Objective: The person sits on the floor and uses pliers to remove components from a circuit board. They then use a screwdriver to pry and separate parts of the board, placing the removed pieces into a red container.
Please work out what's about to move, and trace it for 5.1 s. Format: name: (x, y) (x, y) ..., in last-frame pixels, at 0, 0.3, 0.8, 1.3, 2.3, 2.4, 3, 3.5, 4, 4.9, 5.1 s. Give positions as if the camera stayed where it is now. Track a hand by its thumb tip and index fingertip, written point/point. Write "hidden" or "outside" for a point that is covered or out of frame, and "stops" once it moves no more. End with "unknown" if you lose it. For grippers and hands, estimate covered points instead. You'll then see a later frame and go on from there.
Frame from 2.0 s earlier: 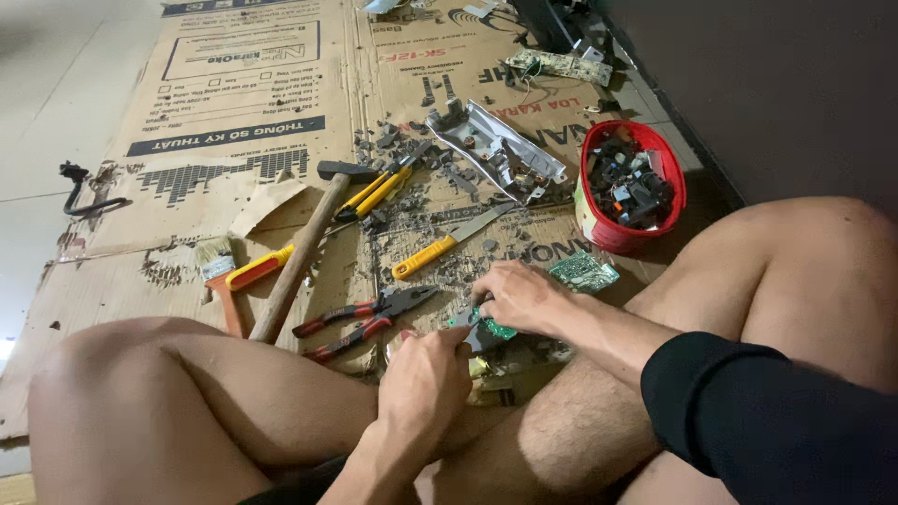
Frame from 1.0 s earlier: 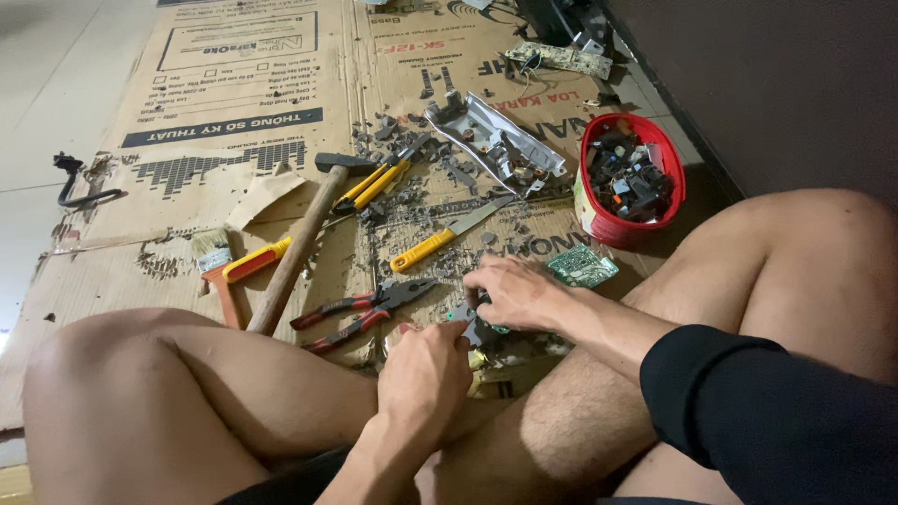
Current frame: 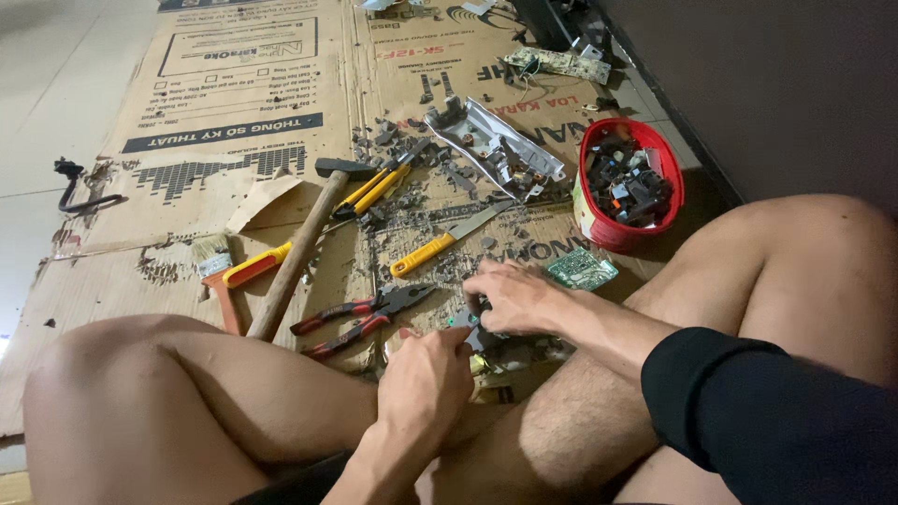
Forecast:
left hand: (456, 354)/(470, 359) (459, 342)/(468, 357) (451, 352)/(459, 361) (449, 352)/(454, 365) (448, 348)/(466, 342) (465, 332)/(475, 330) (459, 331)/(463, 326) (464, 342)/(467, 341) (443, 353)/(457, 348) (448, 338)/(462, 344) (445, 347)/(455, 349)
right hand: (491, 314)/(480, 311) (487, 314)/(479, 312) (489, 344)/(469, 304) (498, 346)/(480, 316) (474, 299)/(469, 272) (477, 297)/(471, 271) (476, 298)/(478, 306) (485, 305)/(476, 297) (486, 298)/(476, 294) stops

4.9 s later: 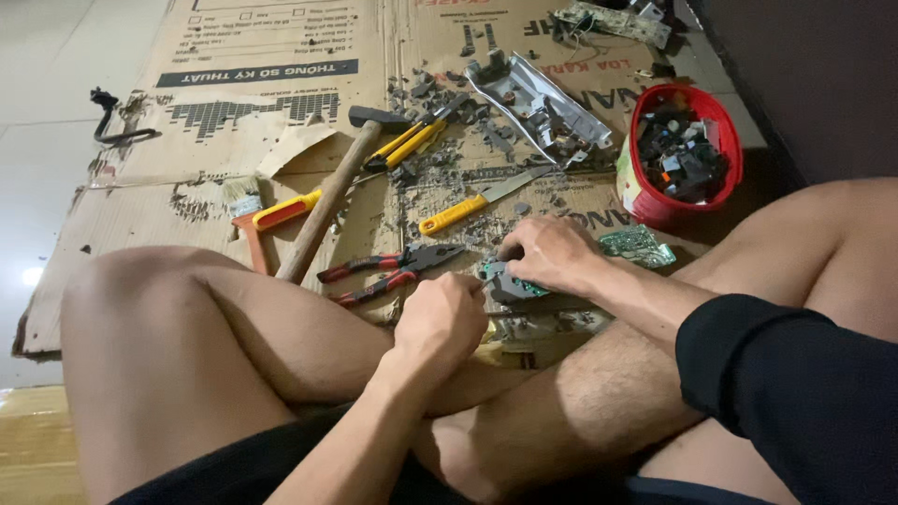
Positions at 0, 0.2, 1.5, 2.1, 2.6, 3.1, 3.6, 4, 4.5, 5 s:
green circuit board: (612, 250) (612, 249) (614, 248) (534, 267) (530, 274) (508, 276) stops
left hand: (476, 296)/(488, 304) (472, 306)/(481, 309) (471, 295)/(485, 300) (485, 303)/(502, 304) (490, 286)/(503, 293) (475, 298)/(477, 304) (489, 296)/(490, 312) (473, 292)/(480, 299) (484, 296)/(493, 309) (491, 295)/(484, 310)
right hand: (511, 265)/(504, 263) (510, 260)/(501, 260) (503, 269)/(504, 263) (533, 297)/(522, 250) (531, 285)/(517, 262) (527, 268)/(525, 273) (515, 271)/(527, 277) (521, 273)/(531, 282) (520, 281)/(522, 269) (521, 266)/(515, 272)

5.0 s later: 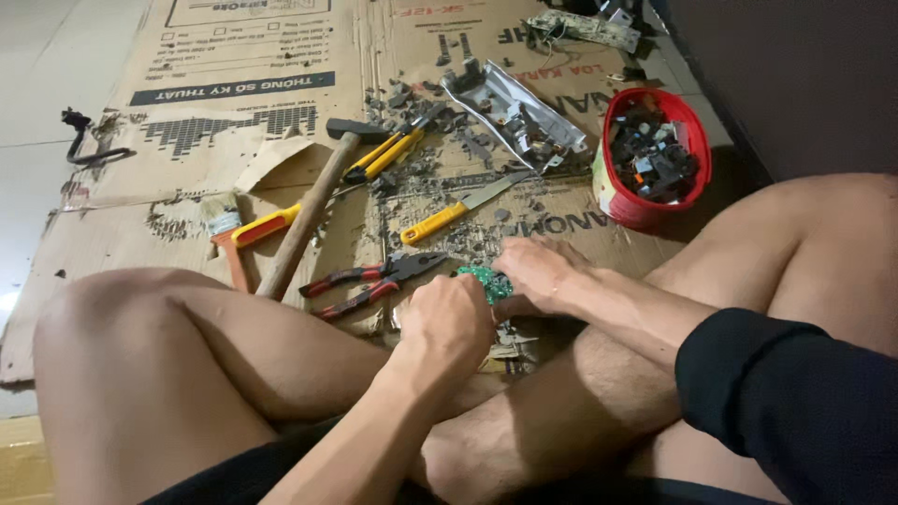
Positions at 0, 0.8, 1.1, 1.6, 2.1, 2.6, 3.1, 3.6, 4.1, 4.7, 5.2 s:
green circuit board: (492, 283) (507, 283) (492, 274) (495, 265) (498, 242) (537, 179) (541, 165) (546, 162) (552, 160) (536, 169) (479, 258)
red and black pliers: (377, 278) (377, 278) (377, 278) (377, 278) (399, 249) (339, 228) (332, 224) stops
yellow-handled knife: (463, 208) (463, 208) (463, 208) (463, 208) (463, 208) (463, 208) (463, 208) (459, 256) (419, 227) (379, 209) (424, 259)
left hand: (472, 302)/(467, 317) (478, 298)/(478, 317) (455, 319)/(461, 326) (474, 316)/(474, 332) (398, 296)/(393, 272) (332, 250)/(315, 241) (391, 217)/(397, 172) (441, 288)/(437, 280) (402, 235)/(398, 233) (374, 268)/(359, 273) (418, 263)/(413, 276)
right hand: (504, 270)/(498, 277) (535, 303)/(552, 291) (520, 303)/(528, 276) (531, 333)/(543, 282) (506, 304)/(548, 249) (520, 226)/(574, 218) (517, 215)/(566, 223) (517, 212)/(562, 212) (527, 206)/(559, 211) (510, 224)/(557, 215) (513, 306)/(524, 264)

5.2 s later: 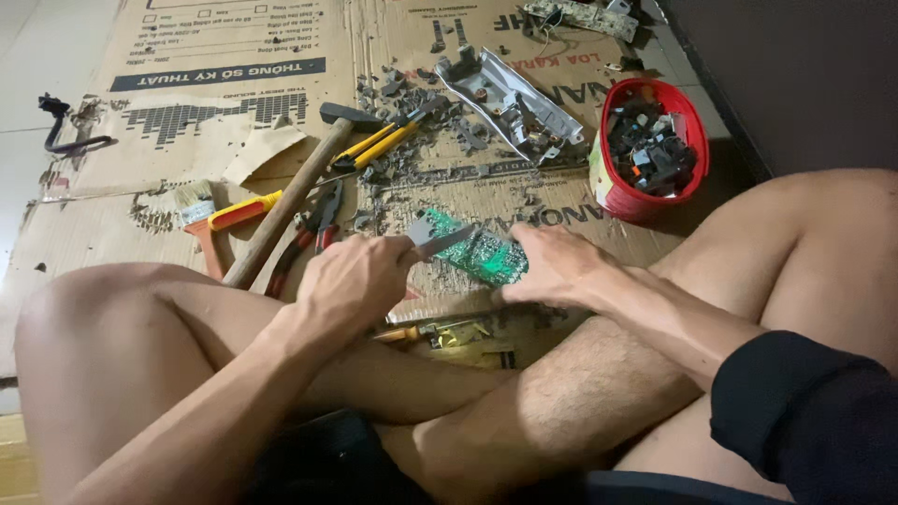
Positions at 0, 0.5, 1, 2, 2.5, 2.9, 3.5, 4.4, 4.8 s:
yellow-handled knife: (420, 252) (437, 243) (436, 223) (468, 245) (475, 248) (475, 245) (431, 228) (441, 233) (445, 236)
left hand: (413, 256)/(407, 270) (433, 251)/(423, 253) (422, 238)/(413, 248) (470, 247)/(442, 268) (476, 242)/(463, 275) (468, 247)/(466, 286) (436, 244)/(423, 257) (444, 235)/(423, 250) (443, 234)/(435, 264)
right hand: (509, 300)/(519, 258) (508, 278)/(519, 232) (519, 276)/(523, 235) (528, 271)/(532, 237) (527, 275)/(528, 243) (518, 269)/(529, 241) (530, 277)/(526, 235) (498, 281)/(522, 237) (501, 277)/(522, 238)

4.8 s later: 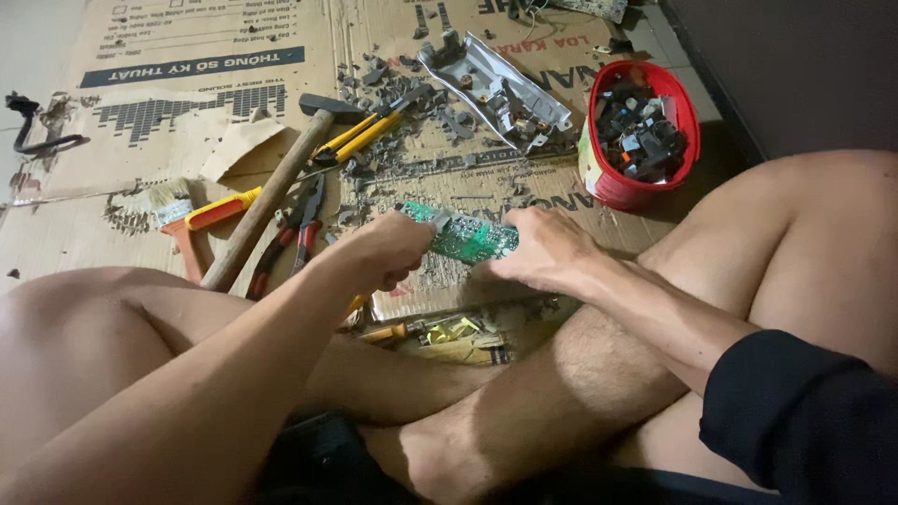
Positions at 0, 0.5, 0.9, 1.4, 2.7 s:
yellow-handled knife: (431, 230) (430, 230) (423, 267) (456, 242) (462, 247)
left hand: (430, 227)/(422, 259) (432, 225)/(421, 259) (455, 244)/(451, 258) (455, 243)/(438, 268) (459, 247)/(447, 276)
right hand: (489, 270)/(511, 230) (493, 274)/(509, 231) (510, 266)/(513, 228) (518, 230)/(539, 217) (519, 233)/(517, 230)

